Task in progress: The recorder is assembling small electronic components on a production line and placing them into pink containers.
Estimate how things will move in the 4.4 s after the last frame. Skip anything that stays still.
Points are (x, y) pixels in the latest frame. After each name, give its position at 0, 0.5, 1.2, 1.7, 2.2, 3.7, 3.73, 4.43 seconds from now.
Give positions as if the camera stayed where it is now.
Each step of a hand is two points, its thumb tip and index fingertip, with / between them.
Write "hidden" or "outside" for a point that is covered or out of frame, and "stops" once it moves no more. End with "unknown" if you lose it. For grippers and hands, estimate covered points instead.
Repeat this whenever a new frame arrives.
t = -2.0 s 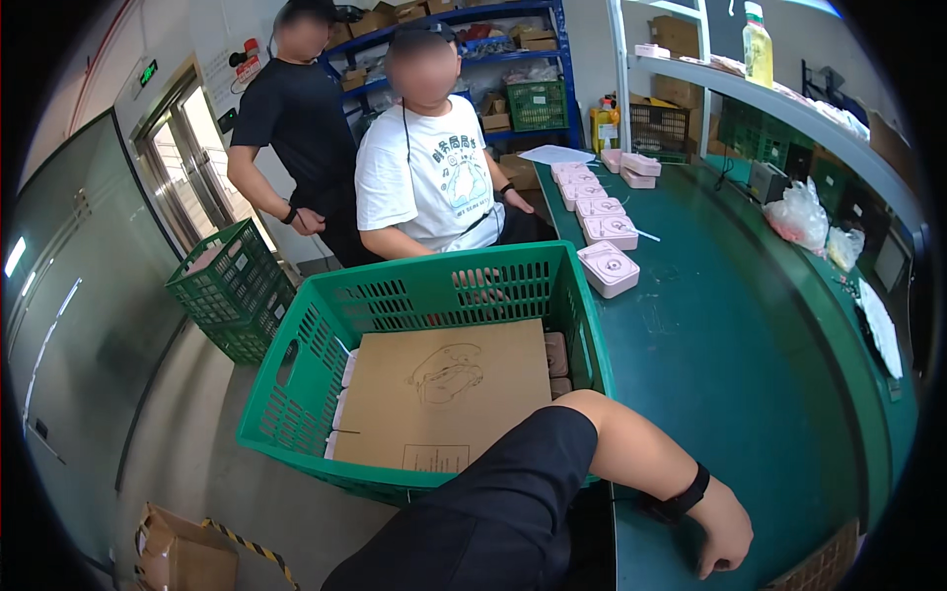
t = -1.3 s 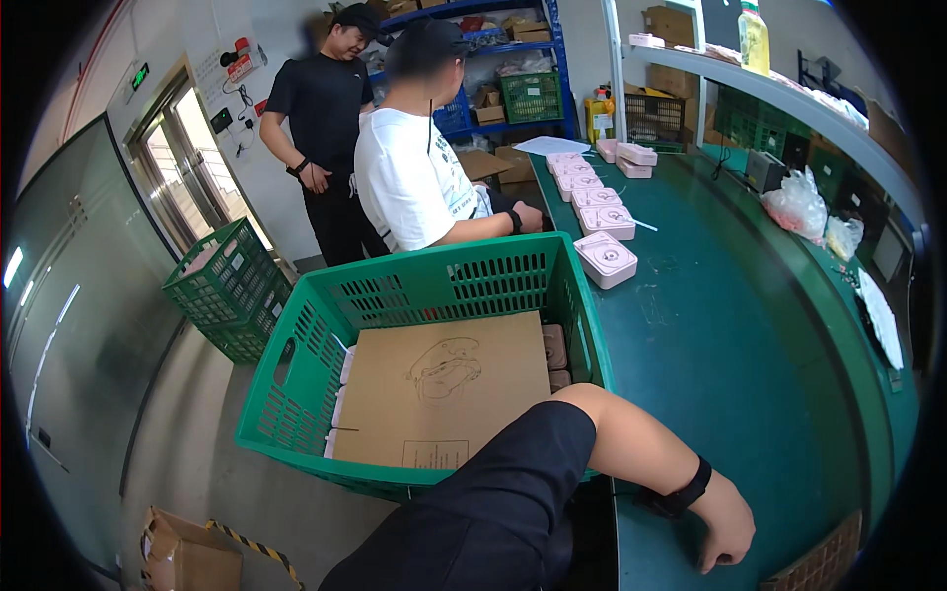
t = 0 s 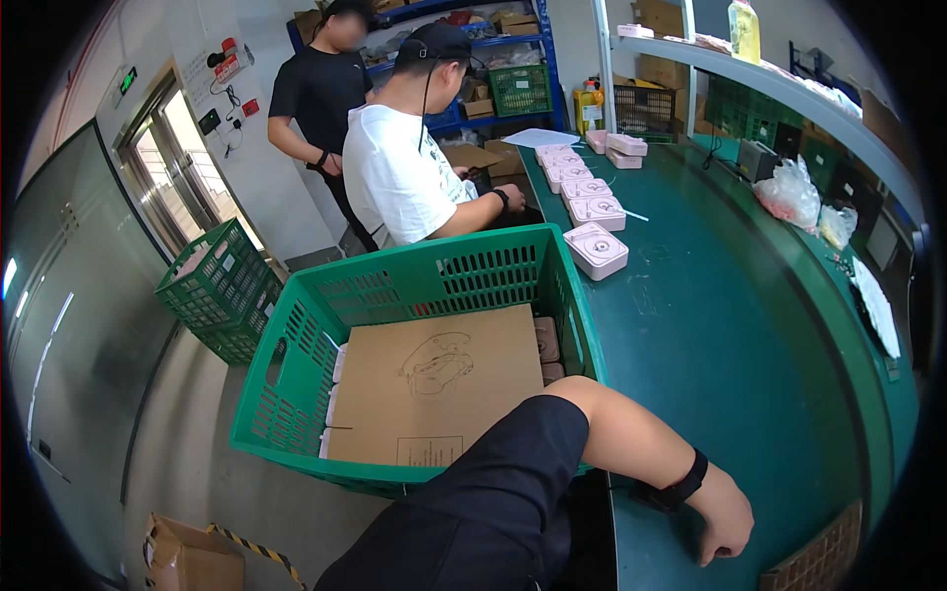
left hand: (698, 566)/(709, 554) (692, 564)/(703, 552) (691, 537)/(708, 532) (693, 535)/(710, 526) (687, 559)/(702, 548) (707, 574)/(726, 570) (707, 573)/(723, 570) (708, 566)/(712, 571)

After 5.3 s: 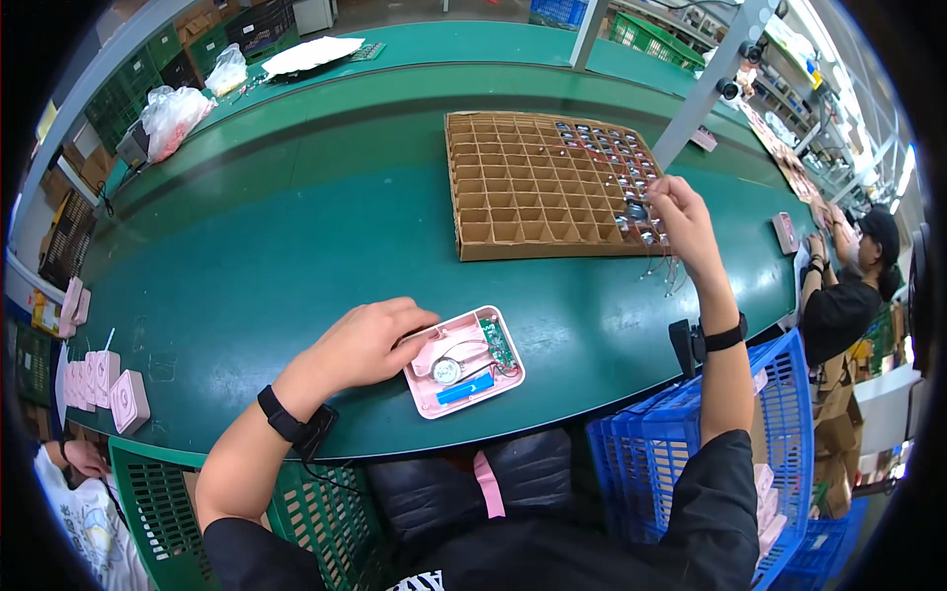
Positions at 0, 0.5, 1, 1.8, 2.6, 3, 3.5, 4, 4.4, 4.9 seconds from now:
small round speaker with wires: (636, 211) (483, 348) (494, 323) (441, 342) (481, 338) (473, 339) (428, 342) (437, 331) stops
left hand: (425, 337)/(437, 318) (484, 379)/(487, 329) (494, 360)/(496, 325) (421, 365)/(425, 348) (456, 356)/(459, 340) (460, 353)/(458, 335) (418, 345)/(413, 333) (429, 344)/(423, 333) stops
right hand: (649, 197)/(653, 206) (557, 312)/(557, 325) (520, 340)/(497, 303) (439, 357)/(437, 337) (486, 346)/(472, 319) (487, 354)/(477, 322) (508, 403)/(473, 298) (499, 395)/(481, 294) stops

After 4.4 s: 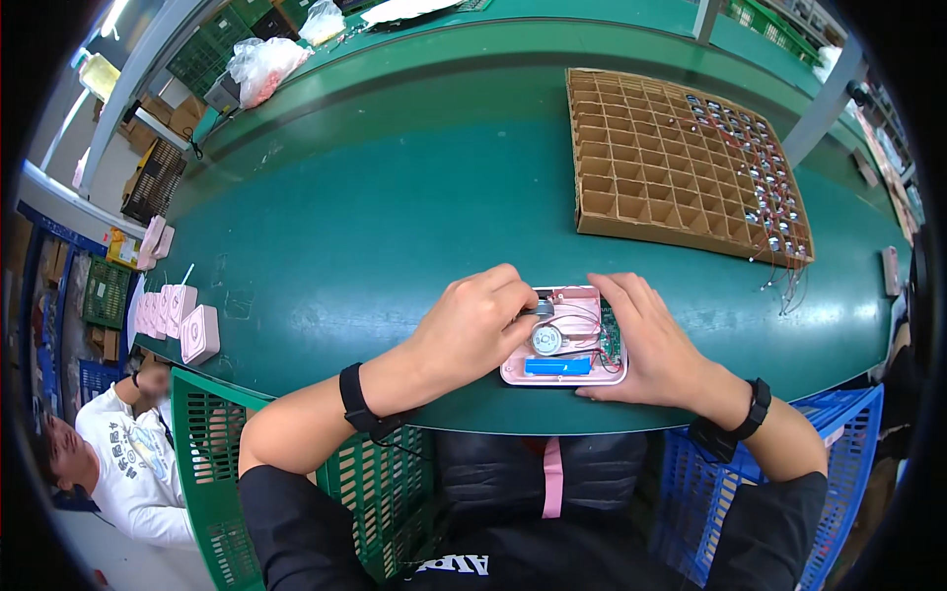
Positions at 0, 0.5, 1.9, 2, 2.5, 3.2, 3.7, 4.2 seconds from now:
pink plastic casing with electronics: (564, 337) (561, 339) (558, 334) (559, 333) (571, 328) (579, 299) (585, 296) (593, 296)
small round speaker with wires: (542, 307) (539, 307) (549, 300) (549, 301) hidden hidden (569, 260) (569, 260)
left hand: (531, 319)/(527, 306) (529, 319)/(525, 305) (532, 303)/(536, 294) (530, 303)/(536, 293) (568, 394)/(601, 355) (547, 353)/(563, 332) (545, 349)/(562, 336) (532, 341)/(545, 338)
right hand: (588, 389)/(593, 277) (586, 389)/(590, 279) (601, 356)/(588, 314) (602, 345)/(591, 313) (617, 303)/(605, 290) (602, 344)/(590, 331) (595, 336)/(602, 330) (598, 333)/(594, 331)

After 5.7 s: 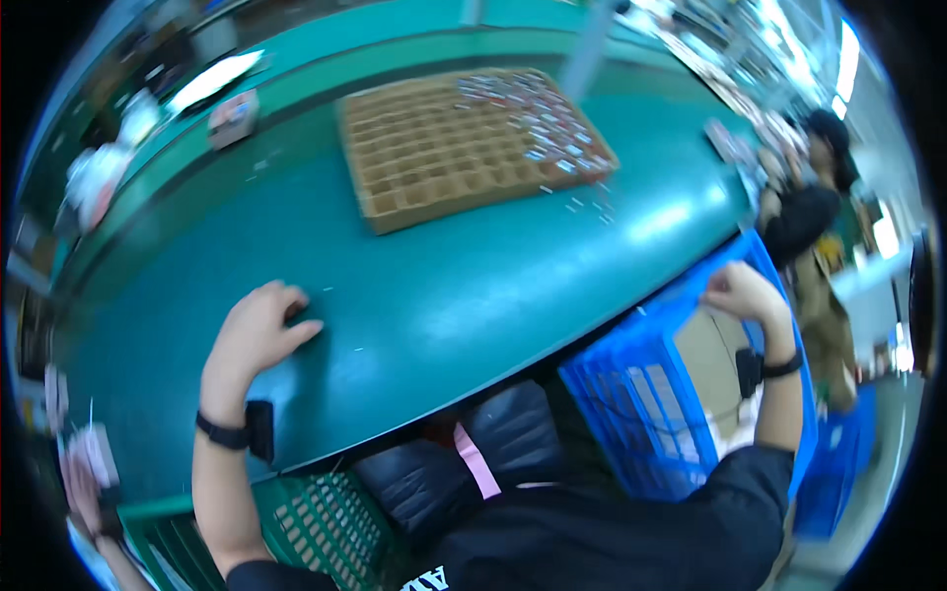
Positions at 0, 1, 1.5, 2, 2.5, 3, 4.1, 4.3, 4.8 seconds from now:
pink plastic casing with electronics: hidden (775, 339) (429, 305) (405, 325) (406, 333) (416, 331) (412, 344) stops
small round speaker with wires: hidden hidden hidden hidden (521, 157) (562, 135) (379, 335) (406, 316) (409, 317)
left hand: (312, 328)/(298, 311) (330, 340)/(330, 303) (375, 340)/(369, 296) (365, 340)/(345, 357) (375, 364)/(358, 398) (376, 366)/(357, 395) (369, 361)/(354, 315) (395, 343)/(380, 314) (400, 336)/(393, 319)
right hand: (705, 302)/(711, 301) (758, 374)/(781, 317) (461, 283)/(417, 299) (444, 246)/(437, 232) (532, 170)/(546, 168) (561, 108)/(560, 105) (411, 415)/(341, 296) (415, 351)/(385, 297) (416, 343)/(407, 310)

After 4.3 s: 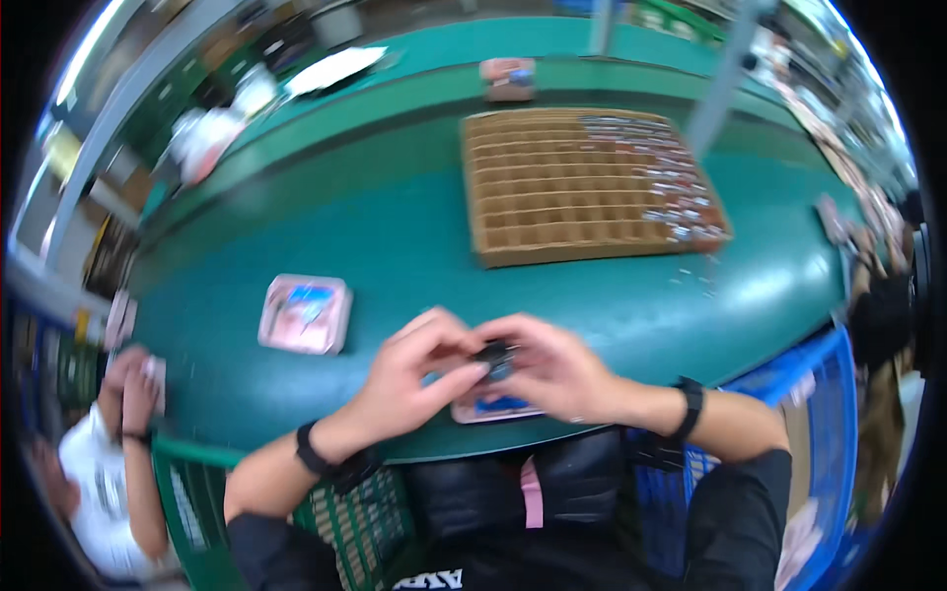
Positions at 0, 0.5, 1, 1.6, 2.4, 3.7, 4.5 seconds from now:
pink plastic casing with electronics: (496, 399) (496, 399) (496, 371) (486, 372) (455, 376) (467, 357) (489, 393)
small round speaker with wires: (496, 359) (470, 362) (448, 349) (459, 348) (427, 350) stops
left hand: (479, 380)/(471, 349) (485, 376)/(482, 361) (462, 360)/(458, 347) (469, 369)/(464, 359) (472, 420)/(483, 399) (467, 380)/(472, 374) (473, 379)/(489, 368)
right hand: (496, 393)/(479, 335) (499, 384)/(498, 350) (542, 424)/(503, 312) (521, 435)/(496, 300) (529, 382)/(513, 369) (513, 371)/(507, 361) (510, 371)/(503, 363)

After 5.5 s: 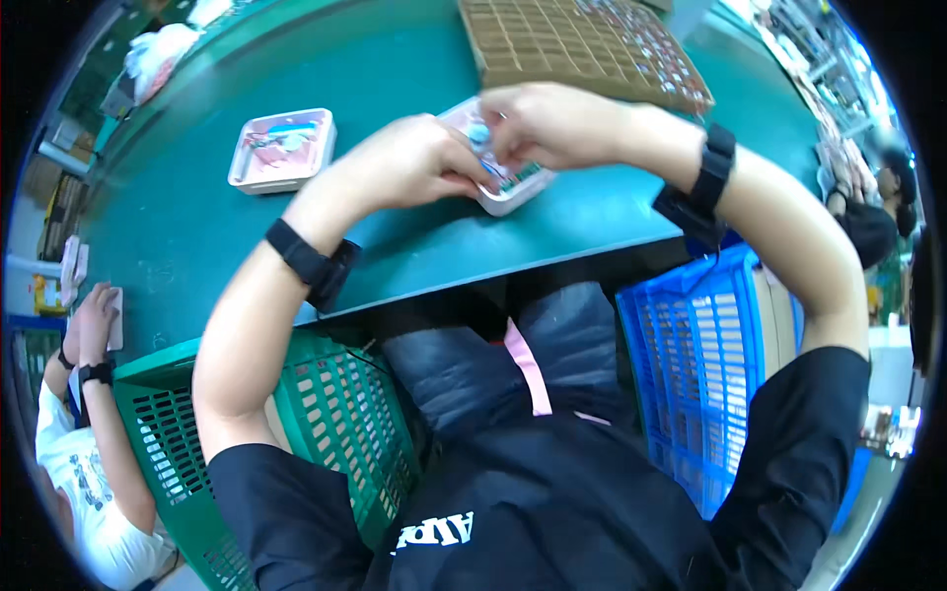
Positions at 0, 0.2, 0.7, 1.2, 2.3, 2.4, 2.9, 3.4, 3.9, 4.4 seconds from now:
pink plastic casing with electronics: (499, 157) (496, 155) (487, 151) (486, 154) (441, 113) (416, 57) outside stops
pink plastic casing with electronics: hidden hidden hidden hidden hidden hidden (742, 403) (742, 403) (712, 396) (833, 373)
left hand: (472, 199)/(488, 190) (472, 200)/(488, 191) (477, 202)/(492, 190) (482, 204)/(492, 194) (446, 176)/(414, 155) (414, 112)/(382, 104) (391, 90)/(384, 78) (770, 390)/(771, 370) (716, 398)/(713, 374) (796, 357)/(811, 350)
right hand: (515, 157)/(504, 154) (524, 164)/(512, 154) (524, 177)/(518, 167) (528, 181)/(520, 170) (735, 205)/(740, 185) (780, 254)/(787, 243) (743, 423)/(761, 417) (715, 449)/(726, 414) (725, 468)/(732, 440) (737, 450)/(740, 431)

